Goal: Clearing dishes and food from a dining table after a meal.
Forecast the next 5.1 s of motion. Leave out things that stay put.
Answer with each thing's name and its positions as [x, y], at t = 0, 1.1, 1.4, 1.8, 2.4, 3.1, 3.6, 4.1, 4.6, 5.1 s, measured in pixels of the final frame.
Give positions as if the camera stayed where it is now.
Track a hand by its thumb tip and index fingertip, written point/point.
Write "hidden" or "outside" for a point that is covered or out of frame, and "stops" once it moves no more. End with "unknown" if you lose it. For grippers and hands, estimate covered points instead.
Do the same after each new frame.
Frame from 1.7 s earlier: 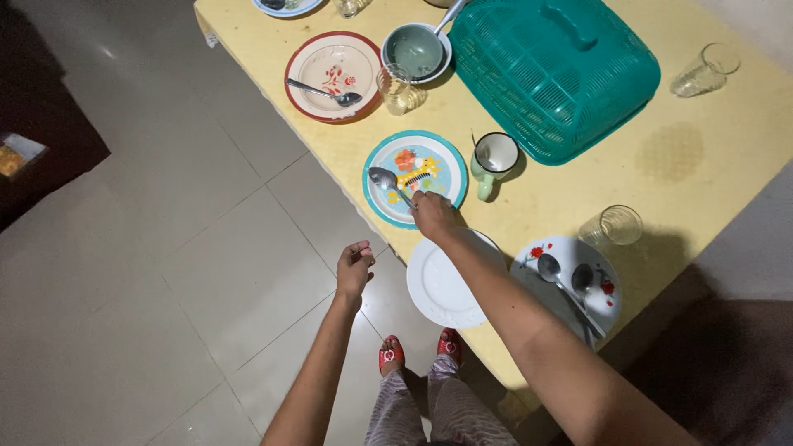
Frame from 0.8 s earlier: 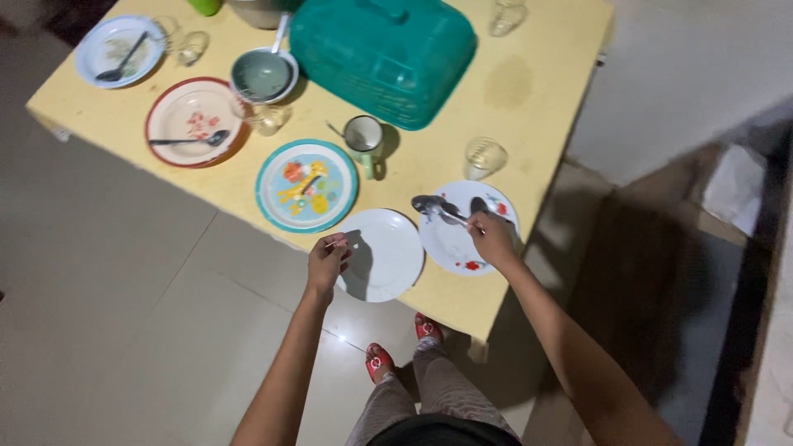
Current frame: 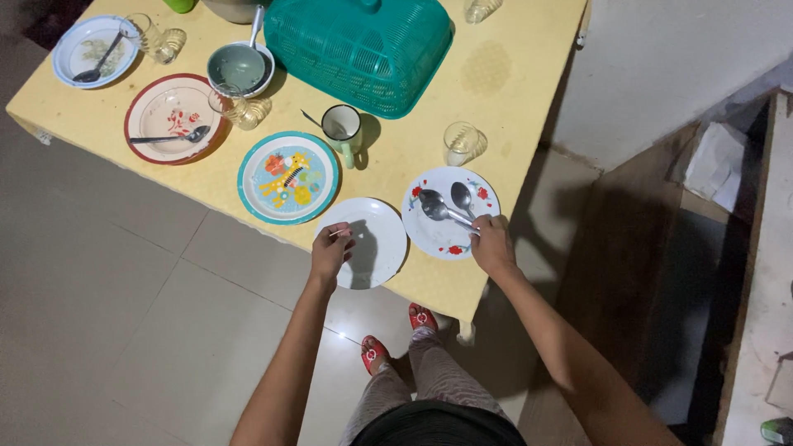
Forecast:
plain white plate: [363, 243] [363, 243] [355, 238] [349, 247] [284, 208] [268, 173] [264, 173] [265, 177] [246, 166] [243, 161]
teal-rimmed cartoon plate: [289, 177] [289, 177] [289, 177] [289, 177] [289, 177] [289, 177] [289, 177] [274, 178] [255, 166] [250, 161]
left hand: [346, 234]/[347, 227] [319, 248]/[300, 240] [320, 250]/[312, 242] [309, 259]/[308, 256] [239, 227]/[235, 223] [230, 193]/[221, 183] [226, 193]/[214, 184] [223, 198]/[210, 184] [210, 188]/[195, 174] [155, 150]/[154, 143]
right hand: [472, 235]/[476, 225] [404, 228]/[413, 218] [397, 227]/[406, 216] [378, 211]/[382, 201] [319, 183]/[320, 171] [299, 162]/[304, 139] [290, 164]/[299, 145] [298, 176]/[313, 148] [282, 159]/[293, 142] [230, 121]/[229, 113]

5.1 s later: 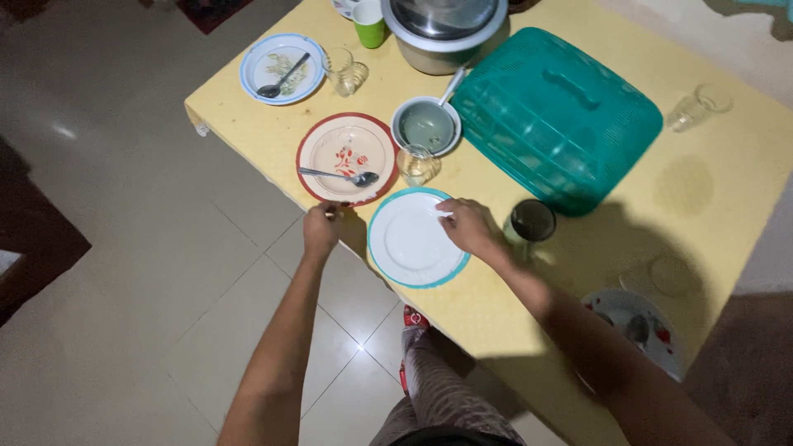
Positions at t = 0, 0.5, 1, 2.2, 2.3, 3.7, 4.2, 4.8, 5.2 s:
white plate with red flowers: [629, 341] [629, 341] [629, 341] [629, 341] [629, 341] [629, 330] [562, 317] [520, 300] [513, 303]
metal spoon: [341, 176] [344, 190] [348, 179] [510, 286] [530, 294] [511, 280] stops
left hand: [340, 216]/[339, 207] [321, 189]/[333, 177] [325, 182]/[329, 172] [486, 330]/[477, 313] [494, 336]/[487, 321] [588, 345]/[578, 327] [527, 338]/[515, 321] [486, 323]/[475, 308] [457, 312]/[448, 299]
right hand: [441, 219]/[438, 209] [372, 195]/[366, 191] [371, 199]/[364, 193] [524, 330]/[523, 314] [548, 337]/[548, 322] [691, 337]/[691, 327] [632, 327]/[631, 317] [581, 307]/[582, 297] [568, 304]/[574, 294]

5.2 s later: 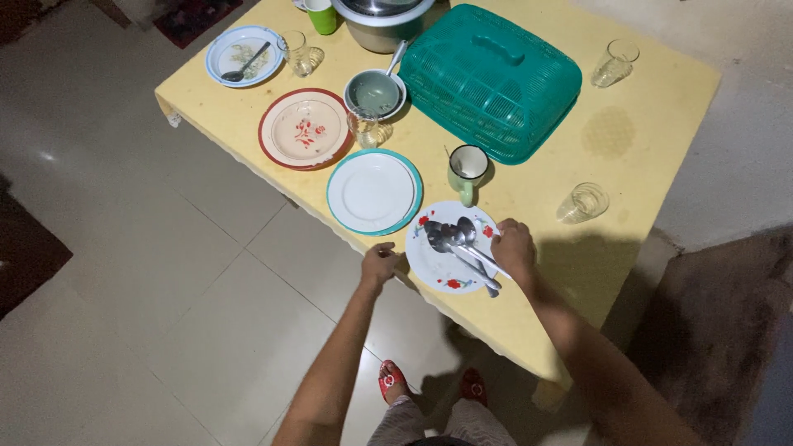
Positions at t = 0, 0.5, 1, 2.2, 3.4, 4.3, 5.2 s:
plain white plate: [372, 192] [372, 192] [373, 201] [289, 152] [296, 142] [271, 119] [262, 106]
teal-rimmed cartoon plate: [375, 192] [375, 192] [375, 201] [294, 153] [299, 143] [273, 119] [263, 104]
red-rimmed cream plate: [306, 129] [306, 129] [306, 129] [306, 129] [304, 136] [277, 115] [268, 102]
left hand: [400, 254]/[393, 246] [329, 214]/[317, 207] [335, 203]/[321, 199] [236, 149]/[233, 140] [253, 137]/[251, 128] [229, 119]/[225, 112] [220, 101]/[217, 93]
right hand: [496, 236]/[500, 227] [409, 191]/[413, 177] [392, 176]/[409, 153] [302, 128]/[314, 108] [303, 126]/[322, 105] [292, 102]/[303, 80] [280, 85]/[285, 68]

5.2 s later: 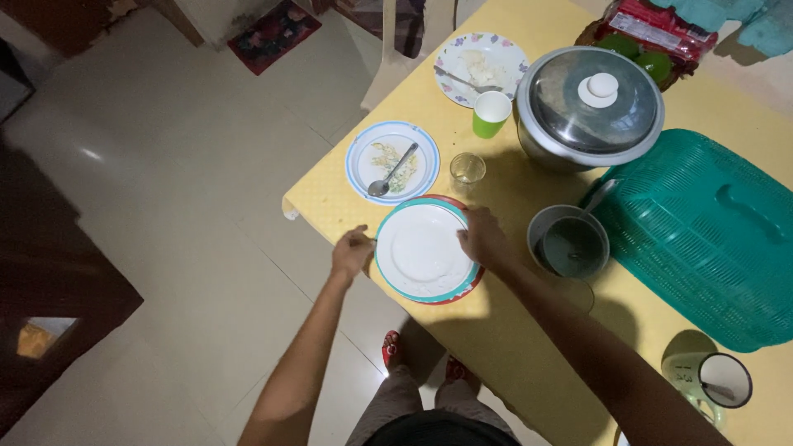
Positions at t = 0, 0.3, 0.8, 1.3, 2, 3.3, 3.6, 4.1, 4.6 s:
metal spoon: [393, 172] [393, 172] [391, 183] [395, 185] [390, 164] [643, 423] outside outside outside
left hand: [375, 243]/[366, 227] [339, 227]/[339, 216] [326, 215]/[327, 207] [324, 213]/[325, 205] [332, 213]/[333, 205] [555, 397]/[559, 381] outside/[615, 423] outside/[639, 432] outside/[645, 443]
right hand: [457, 233]/[464, 210] [418, 198]/[416, 183] [402, 180]/[392, 168] [402, 183]/[403, 172] [396, 169]/[395, 161] outside/[658, 437] outside outside outside

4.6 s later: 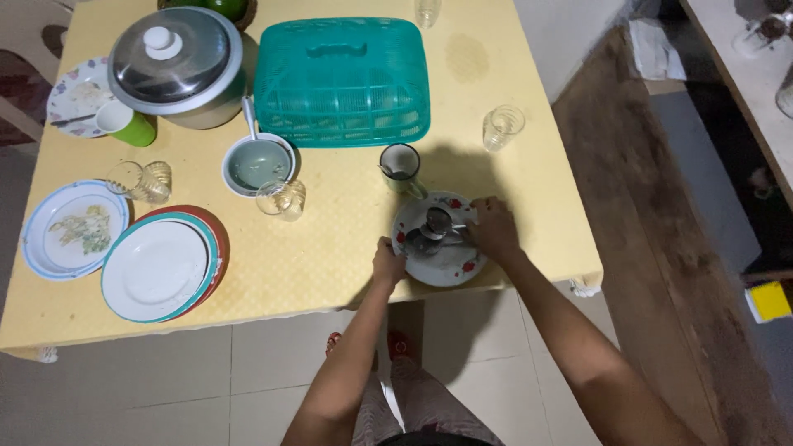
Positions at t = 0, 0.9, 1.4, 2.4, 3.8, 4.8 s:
white plate with red flowers: [441, 239] [331, 287] [172, 326] [17, 341] [46, 292] [76, 269]
blue-rimmed plate: [76, 229] [76, 229] [76, 229] [90, 219] [136, 262] [179, 273]
left hand: [404, 253]/[395, 245] [288, 304]/[294, 291] [111, 354]/[124, 341] outside [20, 336]/[21, 330] [55, 301]/[49, 315]
right hand: [465, 221]/[474, 204] [368, 250]/[370, 239] [208, 275]/[216, 270] [113, 212]/[115, 184] [157, 227]/[171, 215] [206, 240]/[210, 224]

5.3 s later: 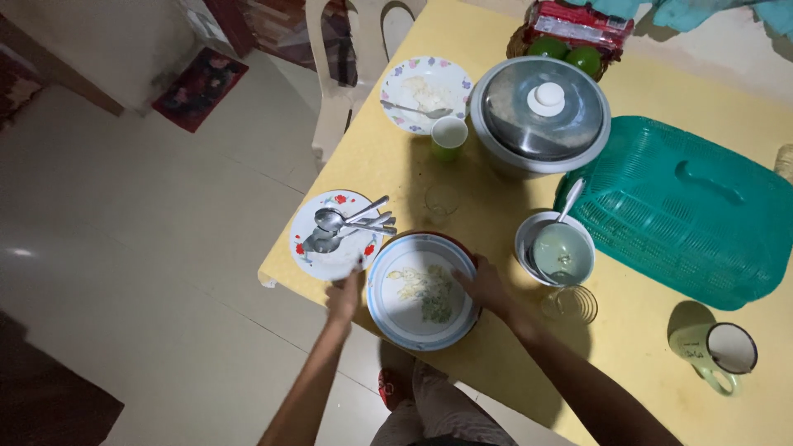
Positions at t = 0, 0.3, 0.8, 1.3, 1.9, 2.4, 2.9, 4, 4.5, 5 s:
blue-rimmed plate: [423, 291] [424, 289] [394, 287] [331, 252] [328, 216] [362, 188] [394, 198] [402, 222] [410, 237] [410, 237]
metal spoon: [416, 110] [416, 110] [416, 110] [416, 110] [416, 110] [416, 110] [416, 110] [416, 110] [455, 148] [457, 137]
left hand: [355, 268]/[352, 274] [381, 280]/[383, 283] [345, 273]/[340, 280] [282, 235]/[283, 242] [289, 189]/[299, 200] [345, 152]/[351, 167] [387, 157]/[388, 167] [395, 163]/[399, 168] [397, 168]/[399, 184] [397, 161]/[401, 168]
right hand: [452, 271]/[469, 257] [457, 266]/[474, 258] [436, 266]/[453, 264] [377, 234]/[402, 232] [378, 213]/[406, 216] [393, 198]/[416, 214] [414, 210]/[430, 231] [432, 168]/[442, 164] [447, 167]/[453, 176] [451, 164]/[452, 176]

